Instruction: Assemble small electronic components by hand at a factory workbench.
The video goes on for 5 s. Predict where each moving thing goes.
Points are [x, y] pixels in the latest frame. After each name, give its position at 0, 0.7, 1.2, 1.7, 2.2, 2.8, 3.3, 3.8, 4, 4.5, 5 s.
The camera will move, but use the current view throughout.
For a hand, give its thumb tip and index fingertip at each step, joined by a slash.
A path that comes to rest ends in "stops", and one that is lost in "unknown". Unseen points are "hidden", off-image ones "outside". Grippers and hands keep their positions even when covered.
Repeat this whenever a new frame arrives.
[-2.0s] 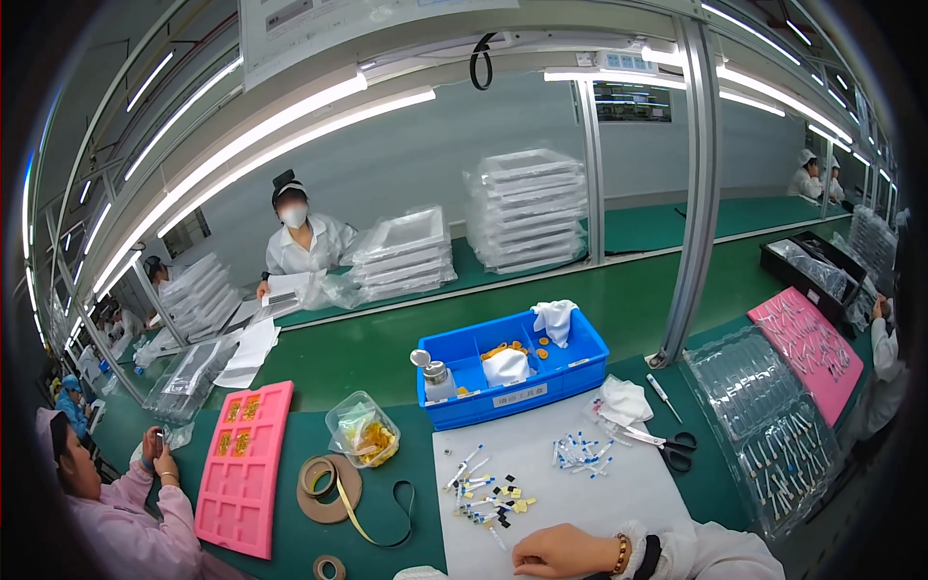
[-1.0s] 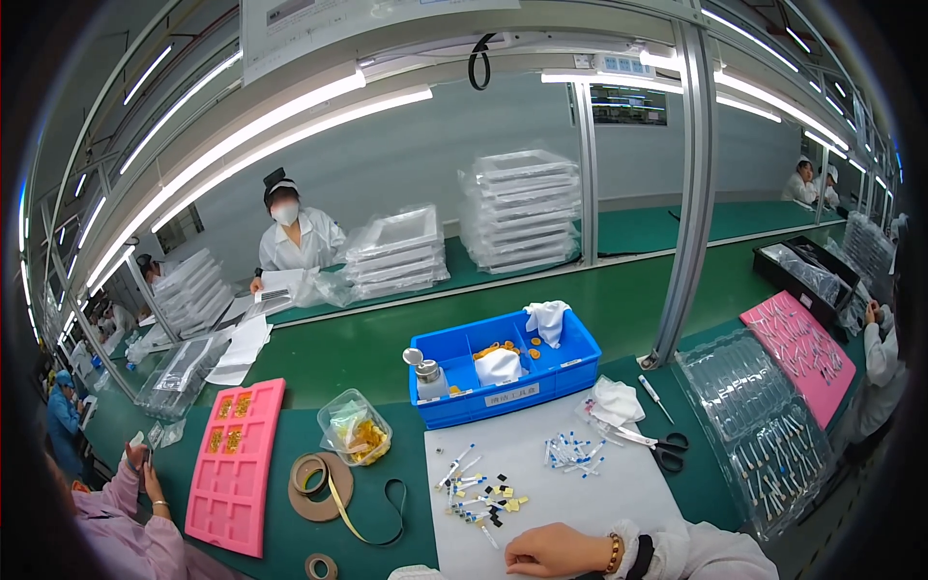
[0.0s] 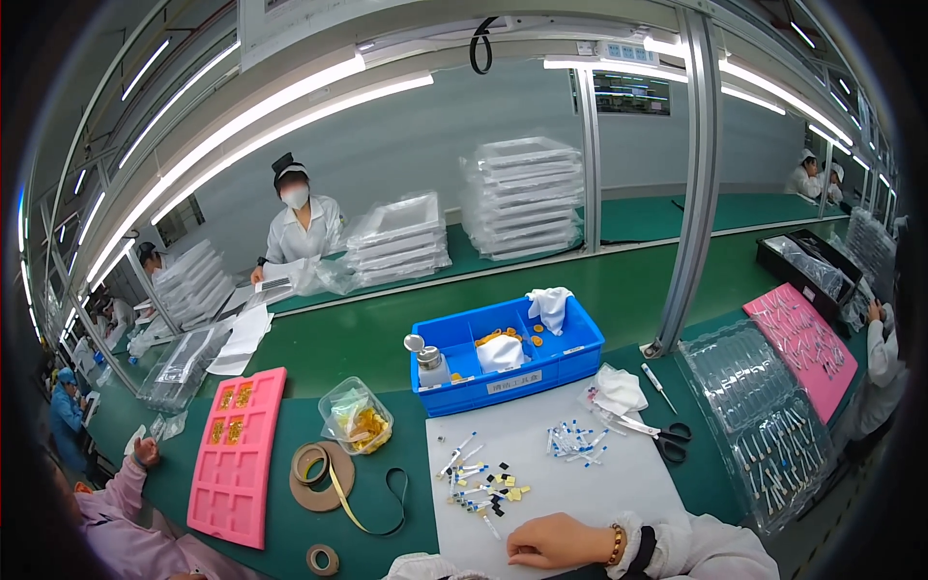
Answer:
right hand: [511, 563]/[516, 556] [511, 563]/[516, 556] [513, 563]/[518, 556] [512, 562]/[518, 556] [513, 562]/[519, 556] [515, 563]/[517, 557] [520, 562]/[523, 557] [522, 561]/[526, 555] [516, 555]/[521, 542] [507, 539]/[513, 524] [515, 533]/[515, 527]

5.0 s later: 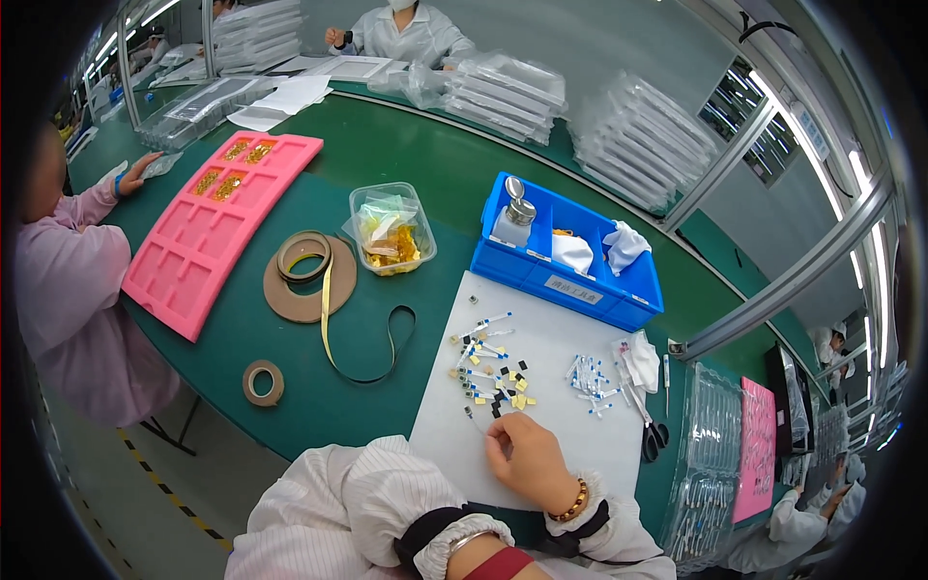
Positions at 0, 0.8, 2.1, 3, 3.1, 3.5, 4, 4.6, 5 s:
white flex cable with blue tip and small sensor: [478, 423] hidden [542, 434] stops
left hand: outside [556, 492]/[562, 481] [500, 414]/[507, 404] [508, 412]/[505, 409] [508, 412]/[505, 408] [509, 414]/[507, 412] [510, 413]/[509, 410] stops
right hand: [491, 443]/[495, 437] [532, 434]/[536, 425] [521, 416]/[526, 410] [523, 419]/[533, 405] [525, 418]/[534, 405] [524, 417]/[530, 412] unknown

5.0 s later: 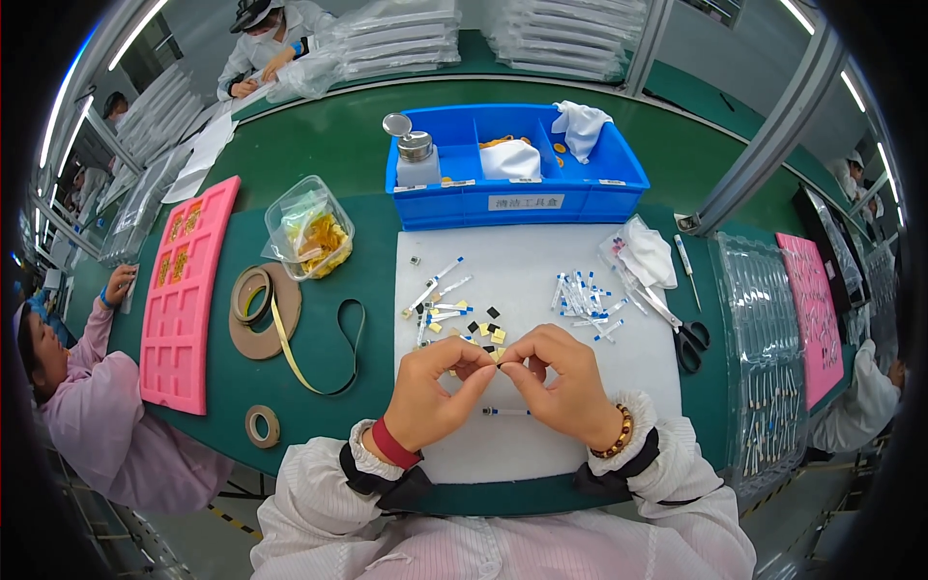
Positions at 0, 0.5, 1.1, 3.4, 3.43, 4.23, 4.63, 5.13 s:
small black adhesive pad: [497, 364] [497, 364] [498, 371] [497, 374] [497, 374] [516, 350] stops
small yellow backing paper: hidden hidden hidden hidden hidden [478, 352] [304, 258] hidden
left hand: [487, 371]/[484, 367] [486, 372]/[486, 366] [489, 380]/[488, 376] [491, 381]/[489, 375] [491, 381]/[488, 375] [465, 354]/[465, 352] [304, 265]/[303, 263] [472, 354]/[480, 359]
right hand: [509, 369]/[513, 364] [510, 372]/[515, 366] [511, 377]/[514, 371] [511, 378]/[514, 373] [510, 378]/[514, 373] [523, 354]/[523, 352] [524, 351]/[525, 351] [531, 355]/[532, 346]

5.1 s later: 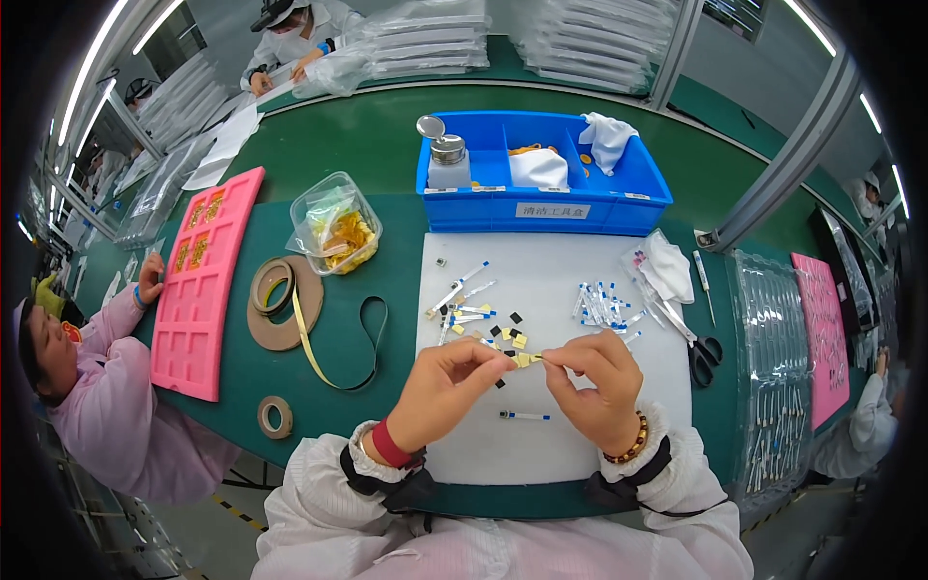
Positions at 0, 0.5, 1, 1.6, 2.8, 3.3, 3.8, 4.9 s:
small black adhesive pad: [538, 357] [519, 383] [513, 368] [536, 370] [508, 417] [509, 417] hidden [507, 416]
left hand: [495, 357]/[502, 362] [510, 379]/[516, 392] [503, 374]/[501, 371] [490, 383]/[491, 377] [477, 435]/[497, 422] [477, 434]/[498, 421] [476, 435]/[499, 422] [480, 448]/[496, 423]
right hand: [552, 361]/[554, 353] [540, 397]/[528, 388] [537, 385]/[538, 373] [543, 376]/[549, 373] [523, 417]/[528, 411] [526, 417]/[529, 409] unknown

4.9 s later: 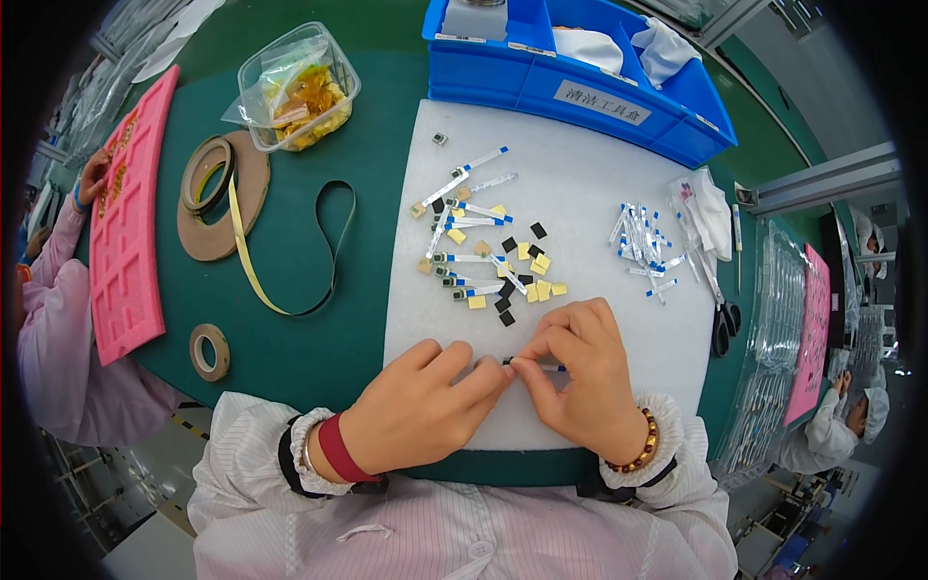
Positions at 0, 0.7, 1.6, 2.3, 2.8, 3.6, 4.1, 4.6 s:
white flex cable with blue tip and small sensor: [541, 367] [521, 361] [536, 319] [508, 319] [686, 323] [794, 404] [788, 383] [785, 378]
small black adhesive pad: [509, 361] [511, 359] [508, 328] [484, 311] [655, 315] hidden hidden hidden
left hand: [472, 401]/[495, 370] [469, 397]/[505, 371] [493, 328]/[496, 319] [466, 306]/[466, 309] [463, 307]/[473, 292] [470, 308]/[474, 295] [462, 303]/[465, 293] [453, 302]/[460, 293]
right hand: [530, 364]/[537, 359] [526, 352]/[553, 348] [552, 311]/[553, 303] [519, 312]/[521, 304] [680, 298]/[675, 308] [805, 412]/[802, 411] [793, 390]/[793, 391] [785, 389]/[787, 388]

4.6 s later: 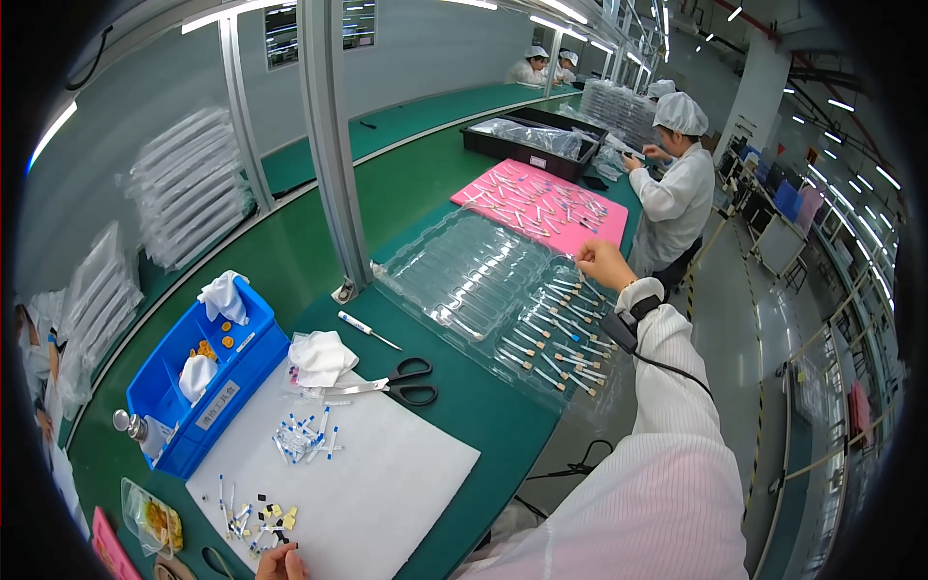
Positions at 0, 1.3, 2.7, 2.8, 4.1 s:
left hand: [290, 554]/[291, 546] [300, 557]/[299, 550] [293, 540]/[299, 538] [294, 538]/[300, 537] [282, 534]/[285, 532]
right hand: [579, 264]/[580, 261] [566, 256]/[569, 255] [444, 514]/[439, 507] [437, 519]/[432, 513] [423, 521]/[428, 518]

